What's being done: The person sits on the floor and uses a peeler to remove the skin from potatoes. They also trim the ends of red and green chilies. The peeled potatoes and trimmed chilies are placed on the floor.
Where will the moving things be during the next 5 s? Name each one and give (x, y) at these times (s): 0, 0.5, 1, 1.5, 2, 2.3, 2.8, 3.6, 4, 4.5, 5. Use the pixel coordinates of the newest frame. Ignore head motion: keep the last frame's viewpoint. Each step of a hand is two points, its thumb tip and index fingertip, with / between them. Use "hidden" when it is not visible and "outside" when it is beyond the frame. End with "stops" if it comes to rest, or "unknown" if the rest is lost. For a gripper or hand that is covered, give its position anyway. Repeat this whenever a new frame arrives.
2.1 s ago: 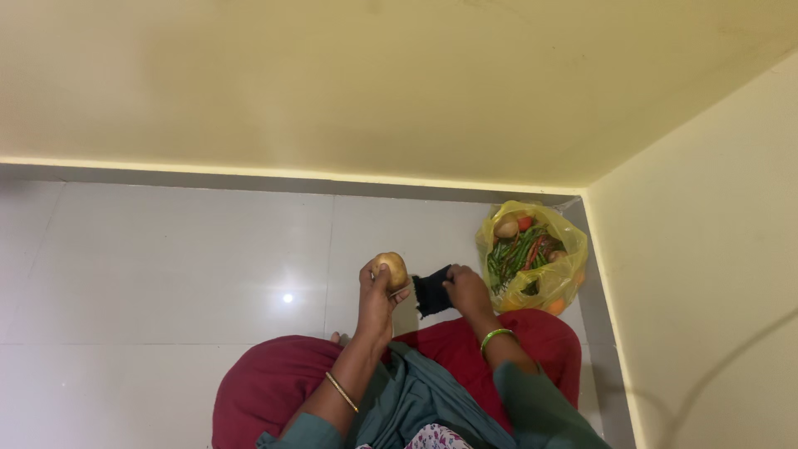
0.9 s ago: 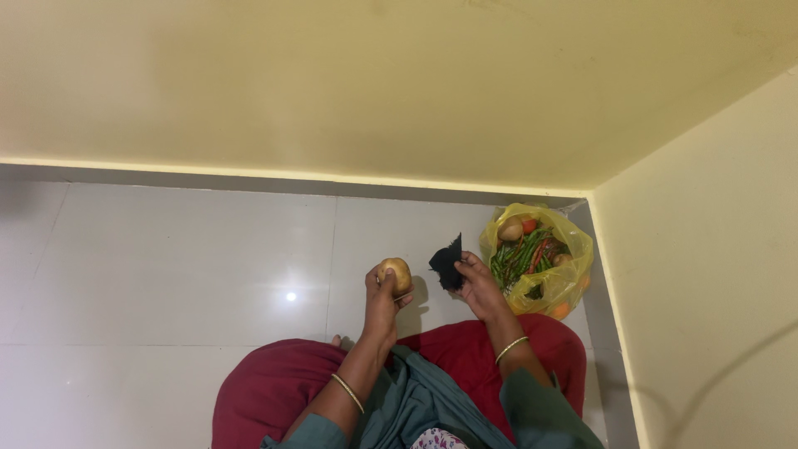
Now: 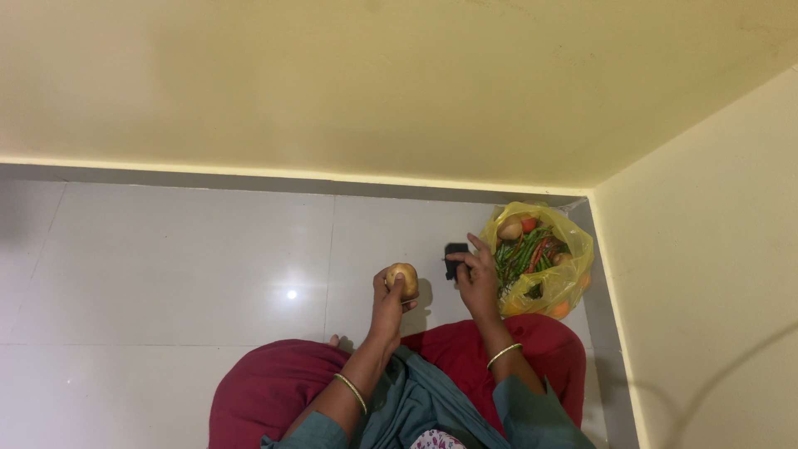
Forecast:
yellow-brown potato: (401, 281) (396, 278) (397, 277) (396, 277) (397, 278) (402, 282) (406, 285) (423, 288) (404, 272) (422, 290) (406, 274)
small black cloth: (455, 261) (438, 291) (438, 293) (441, 297) (435, 301) (442, 284) (414, 274) (420, 269) (418, 271) (419, 266) (422, 282)
left hand: (398, 274)/(395, 269) (392, 269)/(389, 265) (392, 271)/(387, 267) (392, 270)/(388, 266) (394, 271)/(390, 268) (400, 276)/(394, 271) (405, 280)/(399, 276) (420, 286)/(419, 276) (404, 274)/(400, 261) (421, 286)/(422, 276) (399, 275)/(401, 265)
right hand: (462, 266)/(451, 257) (458, 268)/(449, 258) (459, 275)/(448, 267) (462, 281)/(464, 269) (440, 297)/(451, 288) (442, 277)/(452, 271) (433, 298)/(414, 269) (440, 279)/(428, 264) (425, 288)/(423, 263) (436, 280)/(426, 264) (424, 287)/(423, 270)

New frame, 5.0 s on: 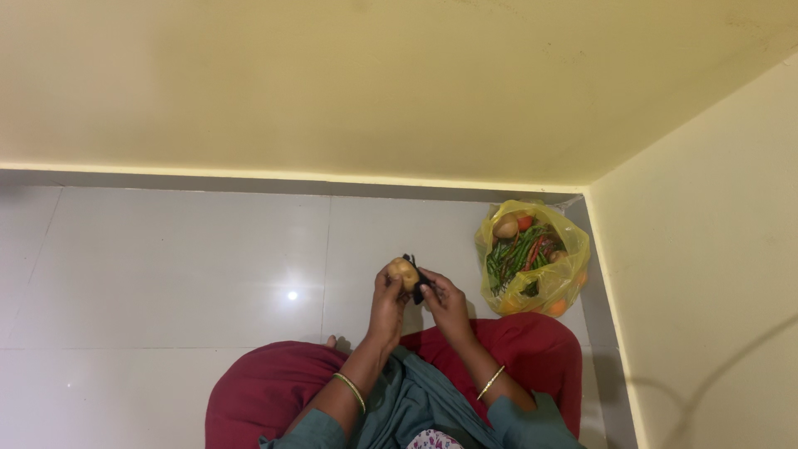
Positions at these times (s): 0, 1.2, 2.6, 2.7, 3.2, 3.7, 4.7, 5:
yellow-brown potato: (403, 273) (395, 277) (415, 287) (422, 292) (413, 280) (407, 278) (414, 282) (426, 290)
small black cloth: (419, 281) (440, 290) (420, 276) (426, 272) (422, 270) (419, 278) (428, 277) (433, 275)
left hand: (396, 274)/(398, 264) (386, 274)/(391, 265) (415, 283)/(419, 275) (421, 286)/(424, 279) (406, 279)/(406, 270) (403, 278)/(402, 268) (413, 283)/(409, 271) (421, 289)/(420, 276)
right hand: (421, 286)/(420, 269) (448, 272)/(437, 272) (422, 284)/(419, 259) (432, 277)/(422, 257) (431, 279)/(422, 263) (432, 292)/(420, 267) (430, 281)/(427, 269) (440, 273)/(432, 269)

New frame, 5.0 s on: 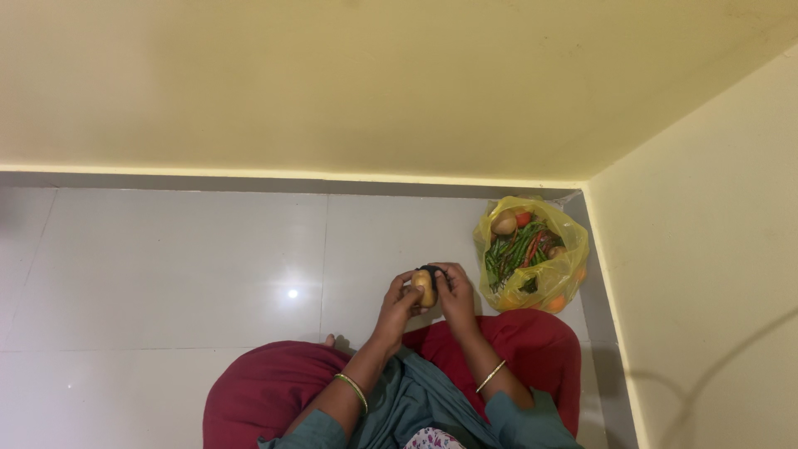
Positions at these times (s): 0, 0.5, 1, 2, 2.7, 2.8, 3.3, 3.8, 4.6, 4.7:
yellow-brown potato: (424, 288) (411, 278) (418, 286) (413, 278) (422, 281) (419, 278) (415, 280) (426, 290) (413, 279) (416, 282)
left hand: (419, 288)/(419, 274) (404, 274)/(404, 267) (423, 285)/(417, 271) (421, 287)/(405, 263) (425, 287)/(414, 264) (422, 286)/(410, 263) (422, 289)/(408, 264) (423, 298)/(423, 272) (421, 285)/(406, 266) (425, 291)/(411, 268)

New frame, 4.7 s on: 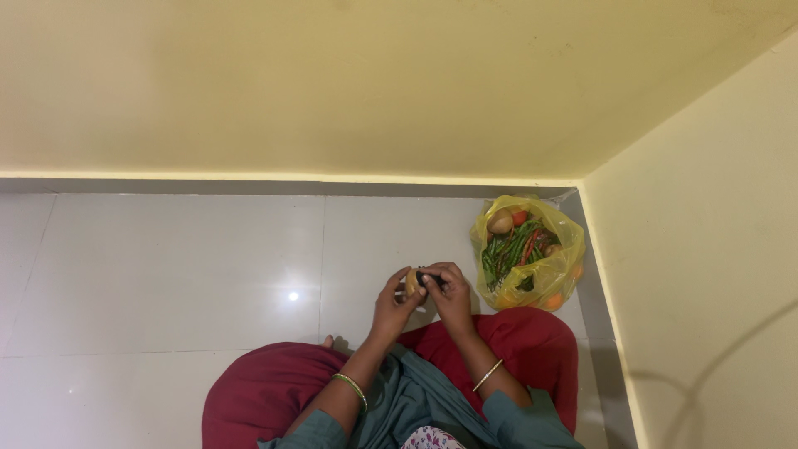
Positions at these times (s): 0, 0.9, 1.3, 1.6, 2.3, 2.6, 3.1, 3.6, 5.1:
left hand: (423, 291)/(410, 268) (423, 288)/(409, 268) (424, 291)/(400, 262) (416, 288)/(396, 265) (426, 299)/(408, 270) (424, 295)/(413, 281) (428, 298)/(416, 274) (404, 279)/(394, 272) (411, 283)/(395, 269)
right hand: (426, 278)/(422, 271) (438, 268)/(425, 270) (435, 276)/(427, 270) (421, 286)/(419, 278) (443, 272)/(434, 269) (446, 270)/(438, 268) (441, 271)/(432, 270) (421, 285)/(422, 278) (420, 287)/(424, 281)

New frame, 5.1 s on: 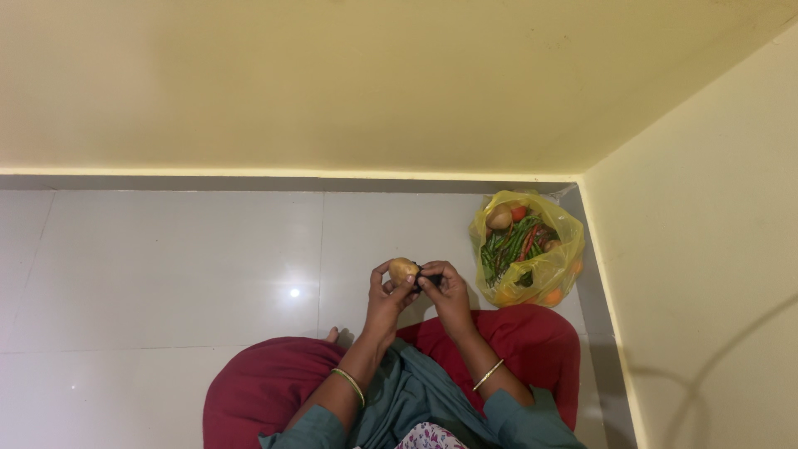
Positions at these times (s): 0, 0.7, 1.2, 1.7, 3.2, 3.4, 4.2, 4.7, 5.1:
yellow-brown potato: (403, 272) (426, 285) (408, 271) (424, 285) (415, 273) (404, 268) (425, 277) (404, 265) (423, 282)
left hand: (411, 276)/(395, 263) (423, 295)/(420, 264) (415, 281)/(397, 253) (430, 302)/(414, 264) (418, 282)/(407, 262) (407, 273)/(397, 260) (422, 284)/(422, 269) (412, 278)/(402, 256) (425, 299)/(417, 266)
right hand: (420, 281)/(424, 274) (439, 268)/(431, 265) (422, 278)/(424, 274) (438, 265)/(430, 266) (431, 276)/(427, 259) (425, 280)/(422, 260) (441, 265)/(430, 257) (427, 277)/(419, 264) (435, 268)/(426, 258)

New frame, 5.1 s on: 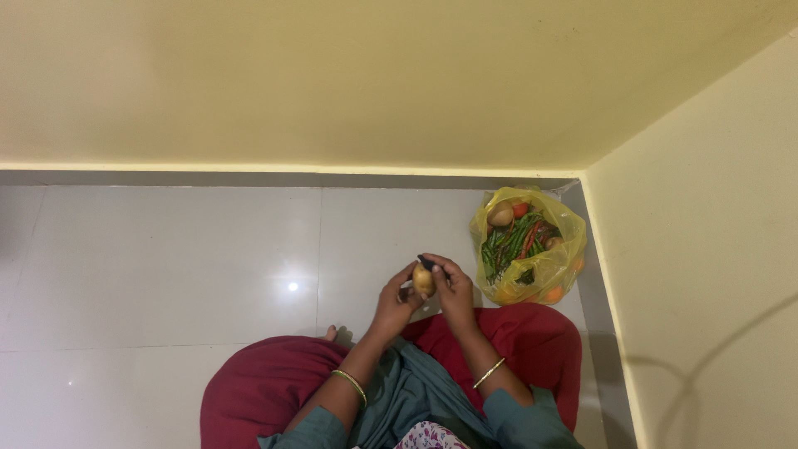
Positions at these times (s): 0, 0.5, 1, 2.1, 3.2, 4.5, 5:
yellow-brown potato: (423, 279) (415, 268) (408, 271) (400, 265) (398, 267) (417, 268) (416, 274)
left hand: (424, 297)/(416, 263) (417, 283)/(408, 256) (416, 285)/(407, 258) (409, 279)/(395, 254) (406, 271)/(387, 259) (415, 279)/(405, 257) (421, 284)/(413, 262)
right hand: (434, 266)/(426, 255) (435, 265)/(428, 253) (422, 277)/(414, 264) (422, 274)/(420, 261) (419, 277)/(419, 264) (434, 262)/(428, 259) (429, 271)/(429, 261)

